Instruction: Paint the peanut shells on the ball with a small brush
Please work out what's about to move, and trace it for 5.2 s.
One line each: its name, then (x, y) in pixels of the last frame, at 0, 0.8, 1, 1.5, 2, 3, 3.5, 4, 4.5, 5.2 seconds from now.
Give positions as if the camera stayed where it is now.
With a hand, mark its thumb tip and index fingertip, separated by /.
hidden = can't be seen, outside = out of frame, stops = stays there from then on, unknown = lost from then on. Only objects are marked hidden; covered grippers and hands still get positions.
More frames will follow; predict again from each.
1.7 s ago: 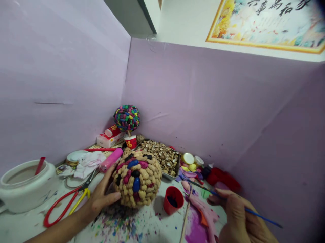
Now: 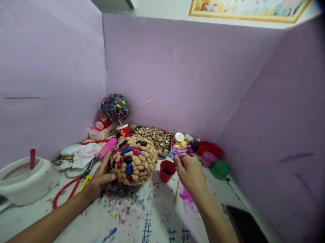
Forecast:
small blue paintbrush: (177, 162) (192, 158) (185, 161) (179, 165) (173, 166) (171, 167) (171, 166) (170, 168) (172, 169) (173, 168)
right hand: (176, 157)/(175, 166) (199, 152)/(191, 158) (193, 156)/(186, 157) (183, 162)/(175, 164) (180, 164)/(170, 165) (176, 163)/(169, 167) (176, 163)/(168, 167) (173, 167)/(165, 168) (178, 166)/(171, 170) (176, 167)/(167, 170)

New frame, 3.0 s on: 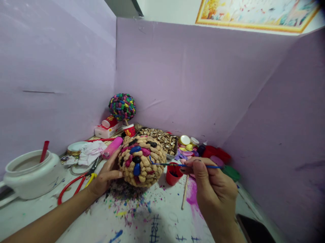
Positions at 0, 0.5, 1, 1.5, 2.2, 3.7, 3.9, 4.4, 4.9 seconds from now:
small blue paintbrush: (187, 165) (187, 164) (186, 166) (189, 167) (190, 166) (195, 167) (192, 168) stops
right hand: (193, 162)/(184, 166) (193, 162)/(184, 166) (190, 165)/(182, 167) (196, 164)/(188, 169) (194, 165)/(184, 168) (200, 164)/(191, 168) (195, 166)/(187, 169) (194, 166)/(185, 169) (197, 165)/(188, 170)

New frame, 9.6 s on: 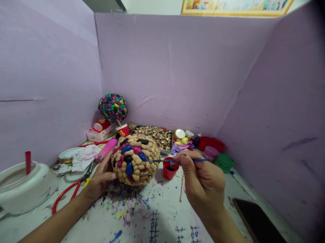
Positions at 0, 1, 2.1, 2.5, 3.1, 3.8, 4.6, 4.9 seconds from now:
small blue paintbrush: (177, 161) (187, 153) (169, 164) (169, 163) (165, 167) (164, 169) (167, 166) (168, 167)
left hand: (116, 173)/(119, 146) (111, 172)/(120, 148) (109, 172)/(118, 146) stops
right hand: (181, 157)/(174, 163) (185, 144)/(184, 157) (170, 164)/(162, 166) (172, 162)/(163, 163) (167, 165)/(158, 166) (165, 167)/(157, 169) (170, 164)/(162, 167) (169, 165)/(161, 166)

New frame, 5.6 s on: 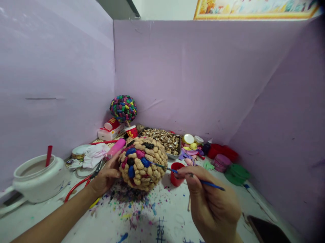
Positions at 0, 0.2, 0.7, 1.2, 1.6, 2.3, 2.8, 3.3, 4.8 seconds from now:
small blue paintbrush: (187, 175) (184, 178) (178, 182) (180, 183) (207, 165) (172, 171) (171, 171) (169, 170) (173, 181)
left hand: (119, 175)/(128, 147) (119, 175)/(129, 147) (117, 177)/(128, 148) (116, 178)/(128, 148) (116, 177)/(127, 147) (114, 163)/(125, 148) (118, 158)/(125, 146) (120, 165)/(126, 146) (125, 168)/(126, 146)
right hand: (187, 175)/(178, 175) (185, 178)/(176, 177) (179, 182)/(169, 181) (179, 183)/(168, 184) (201, 169)/(197, 156) (160, 180)/(165, 159) (164, 178)/(162, 160) (166, 175)/(163, 158) (171, 182)/(163, 178)

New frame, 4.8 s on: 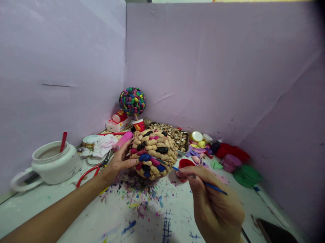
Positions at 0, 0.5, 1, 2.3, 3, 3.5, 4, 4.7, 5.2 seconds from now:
small blue paintbrush: (192, 177) (191, 178) (196, 183) (201, 188) (223, 163) (200, 160) (196, 163) (196, 163) (221, 158)
left hand: (136, 159)/(136, 138) (137, 160)/(136, 137) (140, 161)/(136, 138) (141, 165)/(135, 140) (134, 155)/(135, 139) (132, 150)/(134, 139) stops
right hand: (190, 177)/(181, 173) (190, 177)/(181, 175) (191, 181)/(181, 179) (197, 183)/(182, 186) (236, 164)/(221, 163) (201, 154)/(200, 162) (195, 159)/(194, 165) (195, 158)/(193, 165) (227, 148)/(219, 155)

